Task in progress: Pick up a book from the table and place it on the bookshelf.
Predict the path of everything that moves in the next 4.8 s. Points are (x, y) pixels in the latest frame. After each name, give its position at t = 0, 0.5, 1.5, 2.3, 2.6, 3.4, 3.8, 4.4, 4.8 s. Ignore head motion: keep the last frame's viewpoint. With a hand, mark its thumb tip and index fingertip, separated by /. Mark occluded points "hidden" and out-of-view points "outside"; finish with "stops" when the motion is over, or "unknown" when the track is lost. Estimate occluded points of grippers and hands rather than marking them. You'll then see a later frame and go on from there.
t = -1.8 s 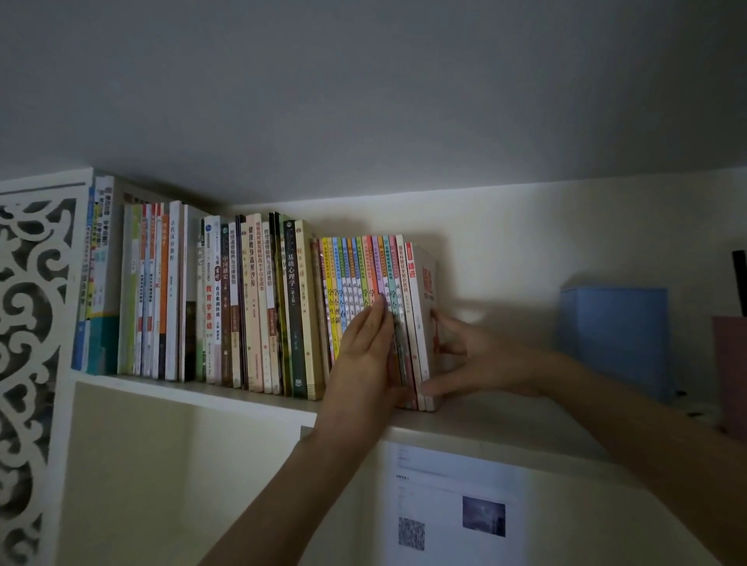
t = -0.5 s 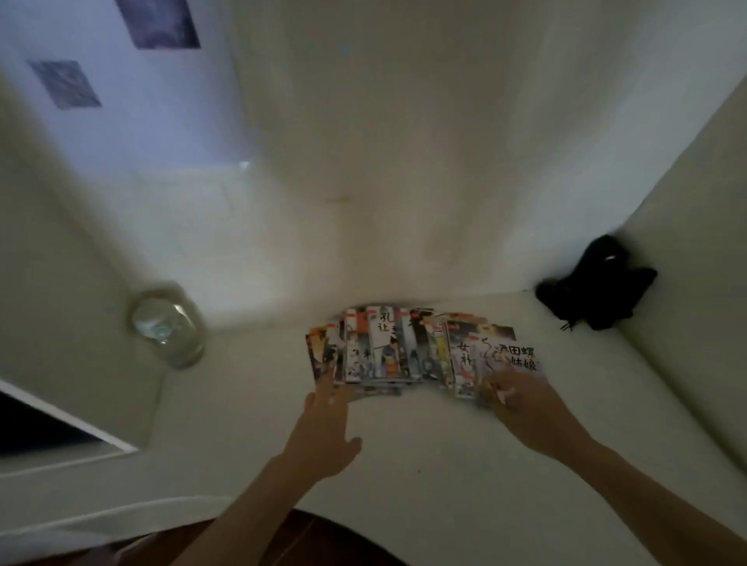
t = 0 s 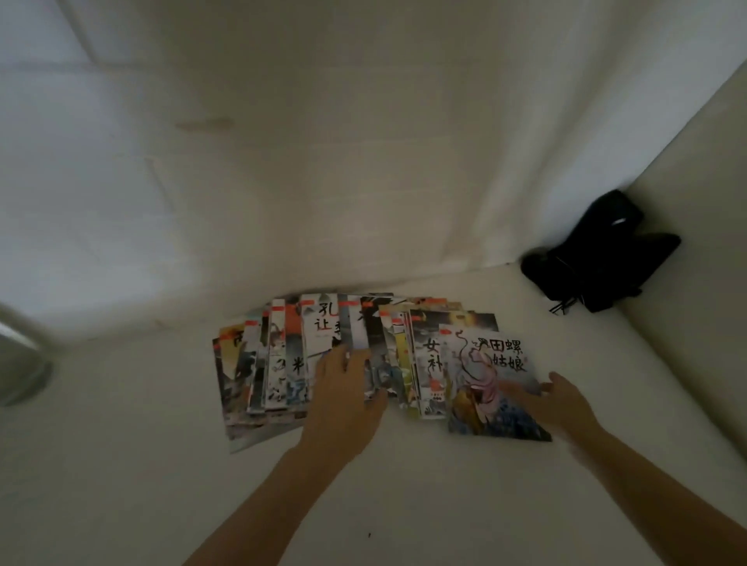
stack of thin picture books: (379, 368) (375, 358) (400, 386) (369, 364) (361, 357) (292, 369) (304, 377) (319, 434) (309, 440)
left hand: (385, 384)/(370, 348) (383, 348)/(333, 317) (376, 407)/(375, 366) (355, 362)/(331, 350) (317, 349)/(293, 329) (279, 343)/(230, 357) (266, 402)/(240, 346) (299, 480)/(259, 416) (224, 440)/(240, 395)
right hand: (496, 383)/(545, 380) (422, 367)/(479, 357) (425, 409)/(448, 363) (397, 372)/(413, 352) (388, 356)/(409, 344) (311, 364)/(338, 338) (323, 400)/(349, 346) (299, 485)/(352, 403) (350, 425)/(357, 383)

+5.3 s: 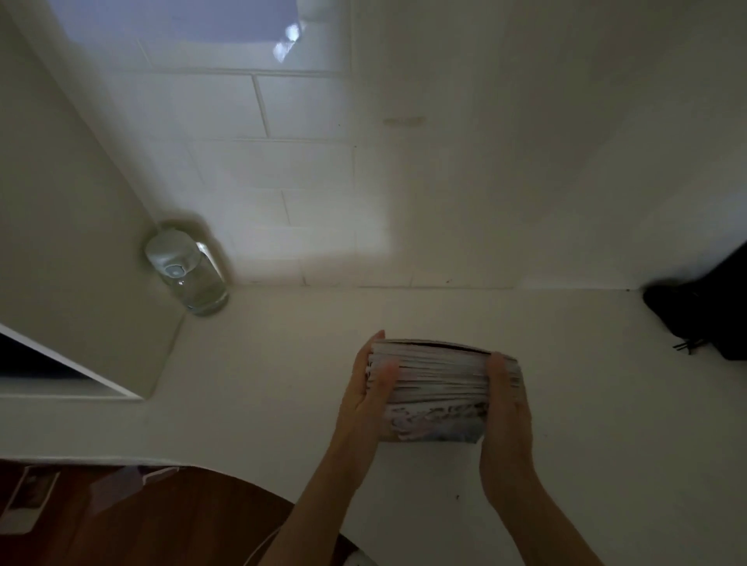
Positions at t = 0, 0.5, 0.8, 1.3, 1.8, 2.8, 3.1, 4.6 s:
stack of thin picture books: (441, 389) (442, 393) (444, 387) (445, 387) (298, 333) hidden hidden hidden
left hand: (400, 361)/(388, 329) (427, 415)/(384, 370) (399, 418)/(388, 383) (399, 414)/(383, 363) (258, 358)/(212, 280) unknown
right hand: (491, 356)/(475, 351) (460, 422)/(476, 381) (469, 414)/(489, 375) (461, 410)/(489, 375) (379, 339)/(386, 270) unknown

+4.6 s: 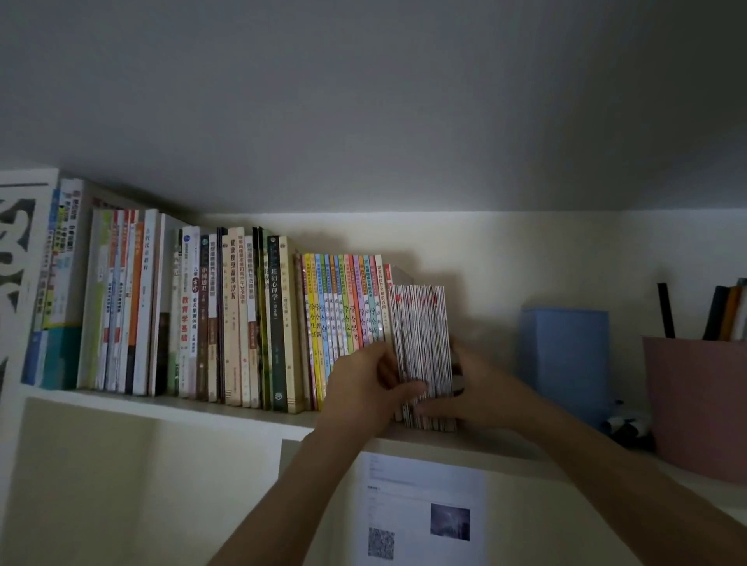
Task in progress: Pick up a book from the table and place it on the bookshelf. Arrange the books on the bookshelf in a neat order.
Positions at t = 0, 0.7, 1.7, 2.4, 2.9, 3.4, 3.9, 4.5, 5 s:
stack of thin picture books: (423, 356) (403, 355) (360, 369) stops
bunch of cream and green books: (260, 317) (260, 317) (260, 317) (260, 317) (260, 317) (260, 317) (272, 324) (264, 319) (245, 316)
left hand: (425, 384)/(402, 373) (382, 359)/(373, 291) (314, 396)/(311, 328) (279, 368)/(273, 295) (274, 369)/(248, 278) (254, 267)/(233, 218) (272, 259)/(265, 218) (267, 272)/(249, 261) (243, 251)/(233, 244)
right hand: (414, 414)/(416, 329) (388, 394)/(425, 292) (319, 398)/(337, 304) (264, 324)/(280, 245) (246, 302)/(266, 206) (256, 286)/(260, 232) (259, 284)/(266, 228) (253, 300)/(247, 222) (261, 335)/(264, 219)

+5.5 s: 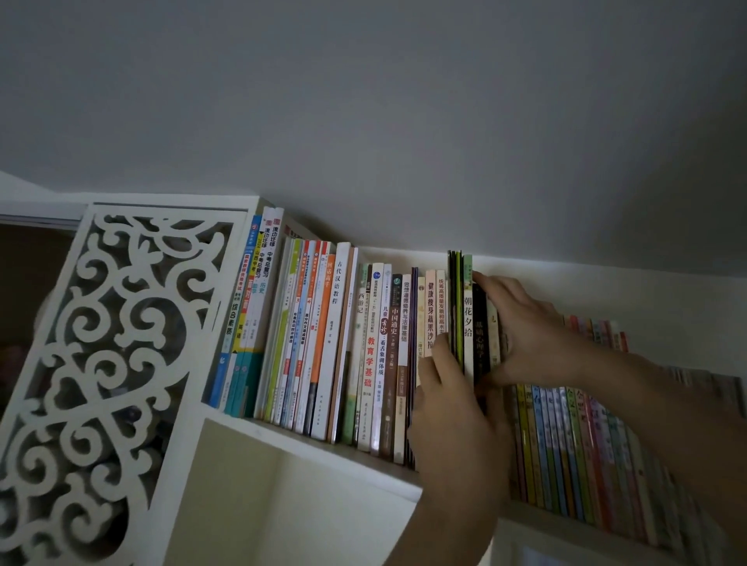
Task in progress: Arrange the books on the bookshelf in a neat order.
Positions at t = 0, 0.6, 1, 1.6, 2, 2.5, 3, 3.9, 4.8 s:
bunch of cream and green books: (463, 356) (445, 372) (348, 347) (289, 353) (308, 362) (311, 355) (336, 353) (348, 328) (355, 325)
left hand: (490, 375)/(445, 322) (442, 376)/(431, 329) (334, 346)/(308, 295) (270, 356)/(254, 306) (286, 367)/(272, 314) (280, 356)/(276, 307) (316, 355)/(308, 310) (339, 317)/(326, 266) (353, 315)/(340, 268)
right hand: (470, 392)/(463, 267) (463, 383)/(474, 266) (409, 314)/(434, 252) (383, 311)/(409, 264) (386, 309)/(401, 275) (395, 308)/(416, 280) (406, 305)/(416, 280) (398, 291)/(424, 281) (396, 308)/(421, 284)

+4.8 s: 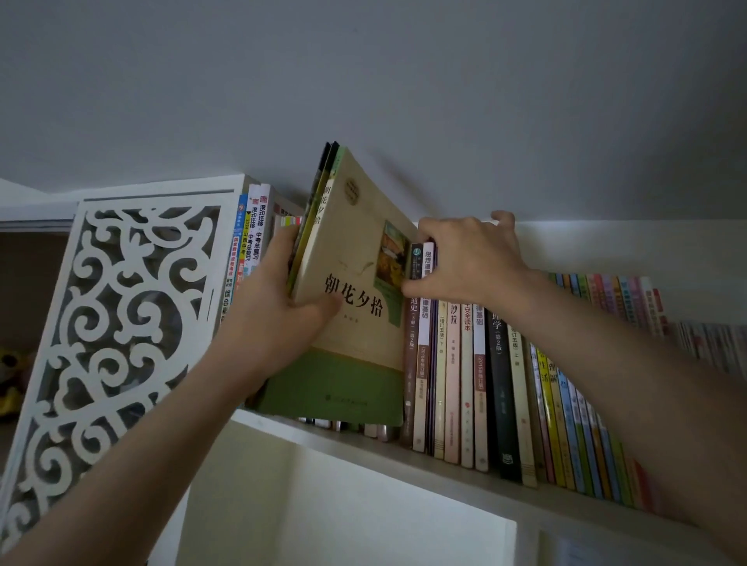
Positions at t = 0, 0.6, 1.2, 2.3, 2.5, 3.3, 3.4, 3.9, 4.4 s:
bunch of cream and green books: (344, 298) (363, 323) (392, 329) (395, 343) stops
dark bird encyclopedia books: (432, 356) (432, 356) (432, 356) (432, 356) (432, 356) (434, 339) (436, 338) (432, 328) (428, 323)
left hand: (345, 289)/(326, 236) (379, 321)/(347, 267) (407, 318)/(364, 284) (400, 429)/(392, 332) (392, 424)/(388, 334) (452, 235)/(441, 222) (450, 241)/(441, 223) (451, 352)/(426, 328) (429, 364)/(402, 302)
right hand: (397, 280)/(423, 252) (405, 360)/(445, 262) (407, 363)/(442, 269) (423, 364)/(449, 270) (427, 358)/(449, 254) (435, 307)/(441, 229) (434, 305)/(442, 230) (437, 305)/(450, 224) (436, 303)/(450, 225)

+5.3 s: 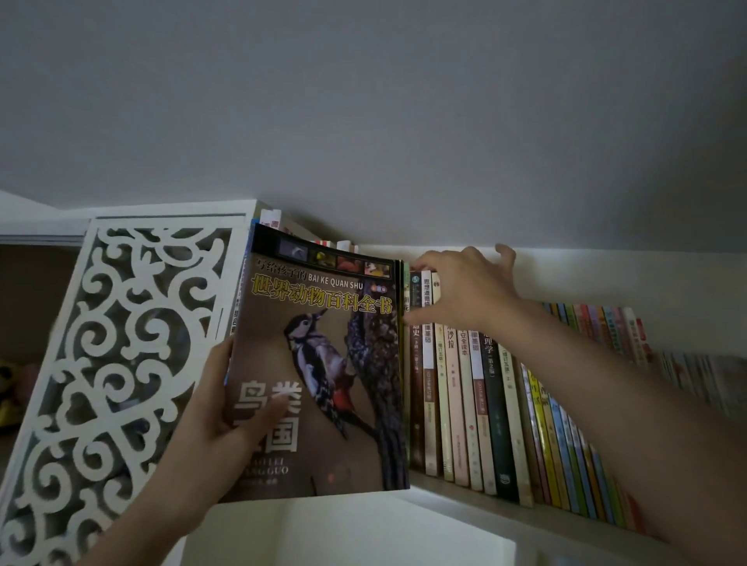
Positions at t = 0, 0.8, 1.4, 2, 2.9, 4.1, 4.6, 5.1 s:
dark bird encyclopedia books: (317, 368) (326, 354) (327, 363) (311, 356) (352, 325) (415, 366) stops
left hand: (289, 392)/(274, 339) (294, 376)/(285, 309) (306, 391)/(293, 316) (282, 367)/(286, 307) (330, 326)/(333, 260) (425, 436)/(414, 347) (424, 442)/(416, 338) (424, 422)/(403, 326)
right hand: (396, 312)/(411, 257) (409, 310)/(425, 258) (406, 312)/(426, 260) (400, 316)/(426, 264) (411, 312)/(428, 264) (442, 334)/(450, 268) (462, 337)/(454, 274) (464, 337)/(452, 276)

